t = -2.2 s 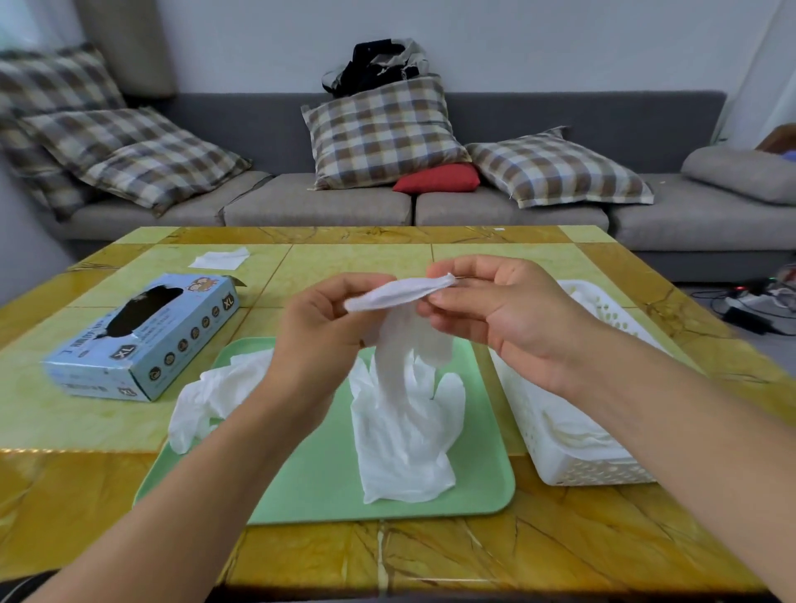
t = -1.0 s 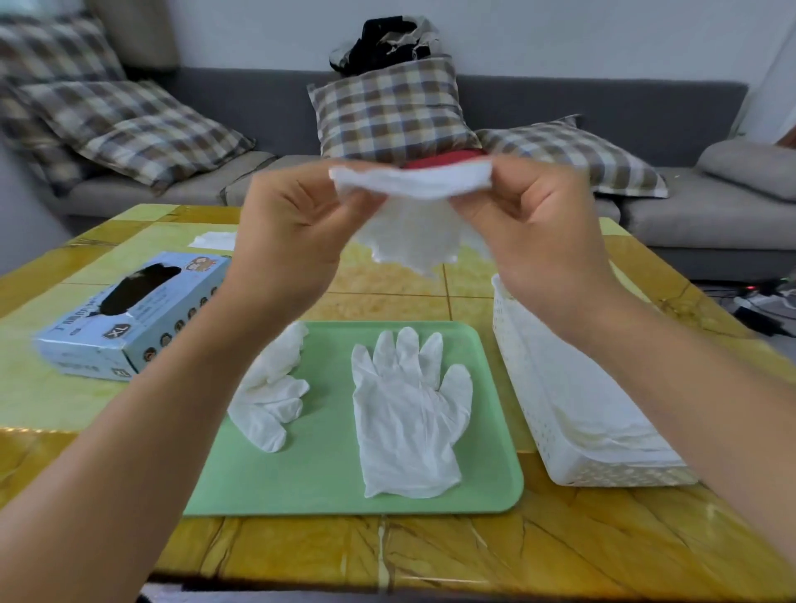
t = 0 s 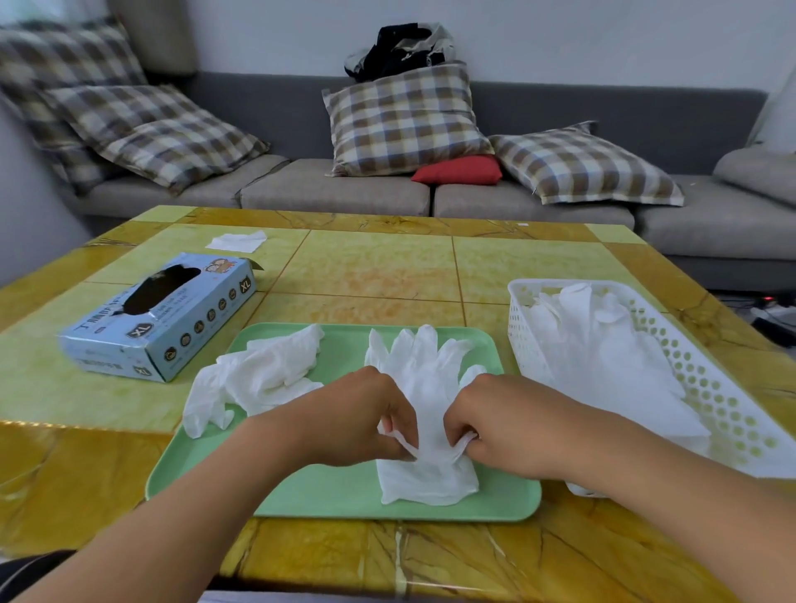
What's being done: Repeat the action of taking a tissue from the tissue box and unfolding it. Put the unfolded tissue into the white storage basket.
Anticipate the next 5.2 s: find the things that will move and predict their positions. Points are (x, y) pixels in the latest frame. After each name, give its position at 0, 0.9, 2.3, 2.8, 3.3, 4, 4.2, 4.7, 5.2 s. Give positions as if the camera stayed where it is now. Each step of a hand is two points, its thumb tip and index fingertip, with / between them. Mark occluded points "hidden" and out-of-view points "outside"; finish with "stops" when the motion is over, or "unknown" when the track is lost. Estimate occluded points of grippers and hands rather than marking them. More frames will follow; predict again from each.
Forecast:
white disposable glove: (425, 392) (425, 403) (631, 249) (665, 133) (610, 318) (607, 352) (599, 358) (618, 348) (594, 402)
white disposable glove: (428, 479) (429, 442) (649, 286) (680, 148) (614, 324) (612, 365) (600, 370) (621, 360) (595, 412)
left hand: (417, 455)/(421, 446) (400, 472)/(409, 464) (622, 84)/(634, 106) (685, 42)/(664, 64) (594, 372)/(600, 361) (593, 376)/(578, 330) (588, 392)/(568, 320) (633, 399)/(582, 328) (587, 413)/(567, 366)
right hand: (478, 438)/(459, 450) (468, 485)/(448, 470) (754, 91)/(683, 100) (773, 48)/(754, 59) (670, 365)/(666, 364) (624, 419)/(585, 341) (614, 406)/(566, 319) (636, 401)/(577, 294) (613, 429)/(565, 313)

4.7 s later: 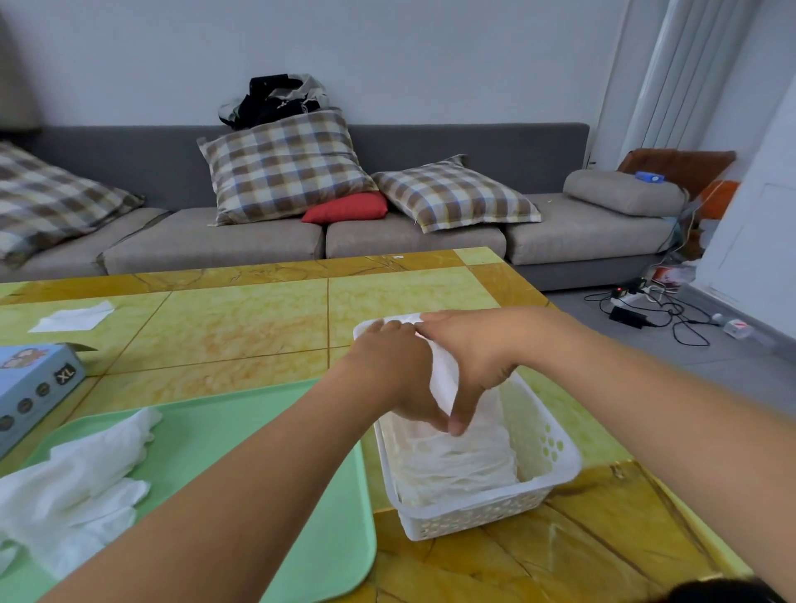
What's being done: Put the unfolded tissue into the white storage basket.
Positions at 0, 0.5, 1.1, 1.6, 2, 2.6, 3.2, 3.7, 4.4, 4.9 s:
white disposable glove: (444, 379) (445, 431) (436, 374) stops
white disposable glove: (444, 392) (445, 441) hidden hidden hidden hidden hidden hidden hidden hidden
white disposable glove: hidden hidden hidden (104, 499) (158, 502) (159, 473) (229, 433) (216, 440) (227, 426) (251, 418)
white disposable glove: (77, 487) (77, 487) (77, 487) (132, 475) (177, 505) (130, 532) (80, 492) outside stops
left hand: (455, 429)/(418, 363) (437, 444)/(424, 397) (130, 406)/(146, 381) (20, 556)/(37, 468) (117, 514)/(129, 487) (159, 477)/(157, 451) (37, 465)/(43, 466) (223, 433)/(223, 370) (180, 371)/(214, 362) (193, 381)/(222, 355)
right hand: (451, 433)/(407, 331) (459, 456)/(413, 347) (155, 470)/(151, 437) (84, 515)/(84, 481) (164, 520)/(171, 497) (152, 464)/(180, 407) (243, 390)/(247, 348) (193, 391)/(196, 323) (228, 379)/(221, 369) (246, 360)/(242, 366)

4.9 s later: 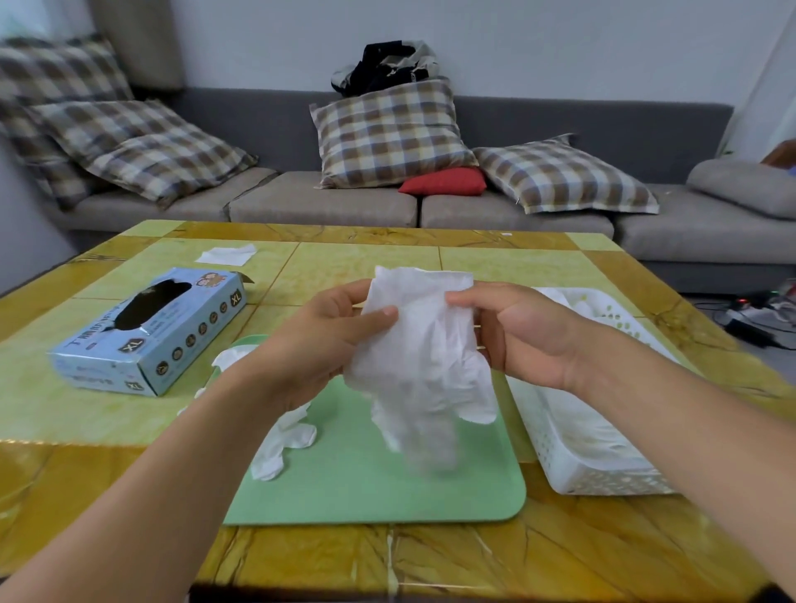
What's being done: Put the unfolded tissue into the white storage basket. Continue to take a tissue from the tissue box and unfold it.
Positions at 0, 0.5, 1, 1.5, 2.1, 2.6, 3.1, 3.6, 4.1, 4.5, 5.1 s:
white disposable glove: (420, 354) (410, 385) (418, 267) (410, 423) (424, 456) stops
white disposable glove: hidden hidden hidden hidden (274, 414) (331, 414) (428, 371) (412, 348) (433, 350) (394, 379) (409, 376)
white disposable glove: (280, 435) (280, 435) (280, 435) (280, 435) (213, 418) (240, 398) (249, 378) stops
left hand: (396, 310)/(415, 293) (401, 332)/(410, 329) (392, 284)/(390, 266) (393, 481)/(398, 467) (254, 400)/(247, 350) (269, 377)/(256, 386) (291, 346)/(277, 287) (414, 325)/(426, 321) (398, 294)/(430, 328) (422, 313)/(421, 319) (403, 301)/(415, 291)
right hand: (438, 300)/(421, 307) (430, 342)/(417, 339) (448, 265)/(428, 250) (452, 475)/(429, 481) (299, 386)/(278, 371) (386, 370)/(371, 378) (435, 300)/(408, 290) (431, 301)/(412, 300) (455, 283)/(457, 290) (425, 344)/(416, 304) (420, 352)/(399, 359)

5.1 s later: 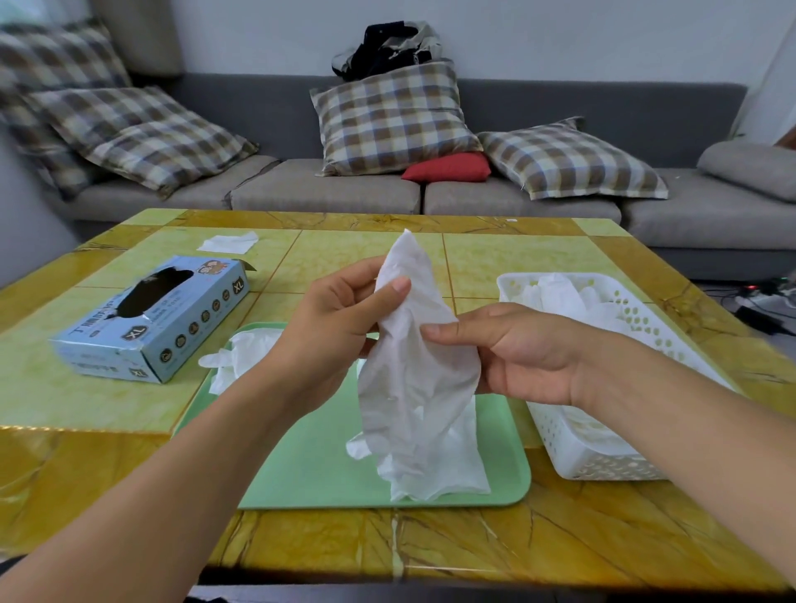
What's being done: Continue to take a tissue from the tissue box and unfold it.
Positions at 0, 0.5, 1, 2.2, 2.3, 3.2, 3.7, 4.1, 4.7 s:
white disposable glove: (413, 361) (416, 355) (431, 257) (422, 412) (425, 419) (425, 416) (426, 418) (435, 431) (438, 417)
left hand: (407, 285)/(419, 275) (397, 299)/(419, 310) (410, 236)/(432, 240) (408, 492)/(423, 451) (422, 441)/(411, 430) (379, 354)/(381, 340) (385, 373)/(382, 354) (449, 416)/(438, 363) (449, 451)/(442, 381)
right hand: (424, 336)/(403, 345) (440, 306)/(416, 306) (463, 234)/(450, 225) (476, 488)/(469, 468) (438, 435)/(448, 431) (438, 366)/(434, 352) (455, 344)/(433, 312) (450, 382)/(440, 351) (464, 399)/(459, 364)

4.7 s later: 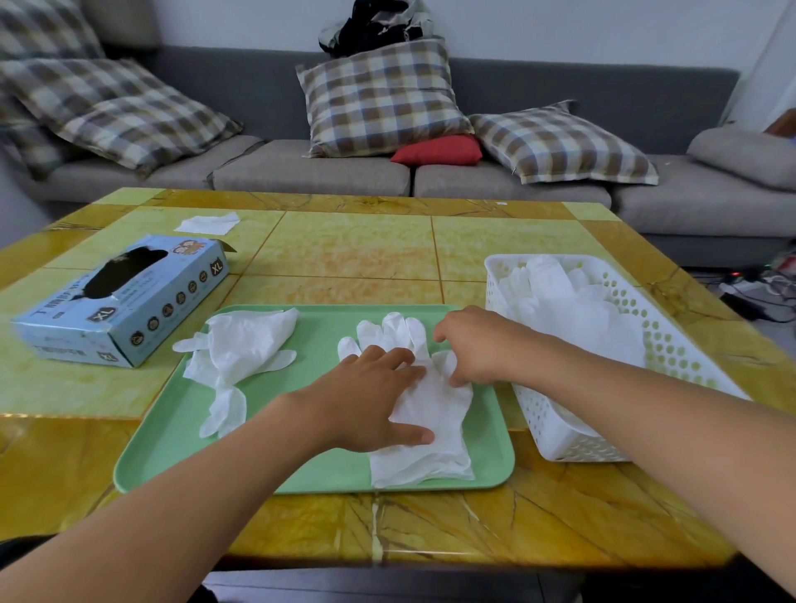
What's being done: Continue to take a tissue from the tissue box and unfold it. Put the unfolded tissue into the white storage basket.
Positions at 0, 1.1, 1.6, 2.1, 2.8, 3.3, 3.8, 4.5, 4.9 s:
white disposable glove: (425, 416) (425, 416) (412, 397) (424, 383) (508, 298) (633, 222) (599, 273) (603, 353) (576, 348)
white disposable glove: (423, 400) (409, 392) (409, 384) (415, 376) (501, 282) (630, 207) (595, 270) (603, 346) (574, 341)
left hand: (432, 435)/(427, 365) (402, 411)/(398, 421) (400, 419)/(402, 430) (406, 429)/(417, 370) (535, 171)/(530, 208) (648, 85)/(637, 101) (577, 302)/(569, 296) (593, 313)/(579, 321) (550, 323)/(530, 298)
right hand: (449, 382)/(445, 348) (425, 472)/(423, 443) (438, 472)/(425, 452) (429, 390)/(412, 384) (550, 206)/(510, 208) (705, 110)/(665, 115) (632, 304)/(618, 286) (611, 321)/(603, 307) (558, 340)/(544, 262)

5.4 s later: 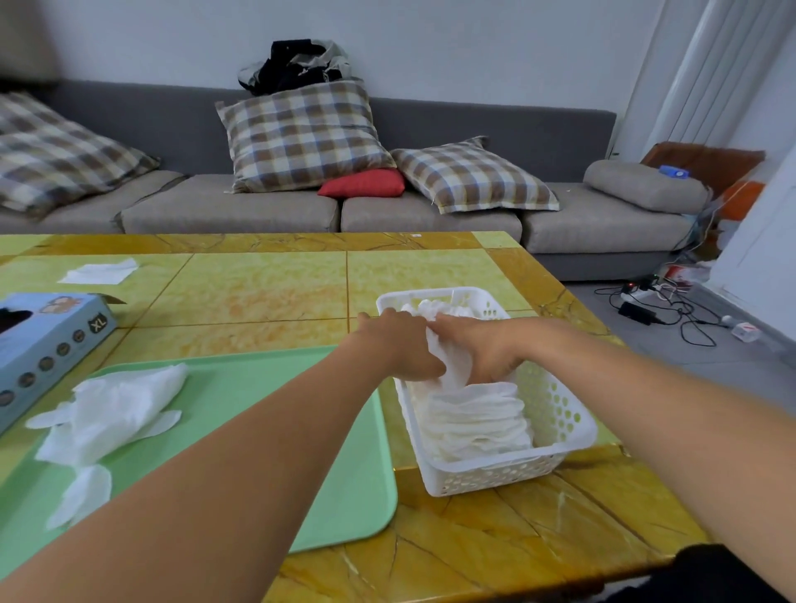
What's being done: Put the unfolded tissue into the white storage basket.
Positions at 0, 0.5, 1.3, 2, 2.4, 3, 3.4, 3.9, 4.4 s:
white disposable glove: (458, 373) (440, 356) stops
white disposable glove: (455, 368) (436, 354) stops
white disposable glove: hidden hidden (207, 432) (231, 451) (265, 386) (282, 388) (268, 357) (264, 403) (265, 386)
white disposable glove: (109, 420) (109, 420) (164, 441) (185, 436) (102, 440) (41, 414) stops
left hand: (436, 365)/(418, 337) (102, 411)/(132, 358) (149, 451)/(143, 448) (202, 396)/(207, 397) (131, 413)/(152, 354) (236, 358)/(273, 327) (231, 332)/(273, 316) (247, 316)/(248, 294) (237, 435)/(241, 430)
right hand: (456, 401)/(428, 321) (152, 440)/(138, 390) (260, 452)/(254, 449) (301, 458)/(311, 458) (290, 320)/(283, 327) (299, 332)/(292, 305) (287, 294)/(281, 284) (275, 335)/(279, 316) (299, 415)/(292, 409)

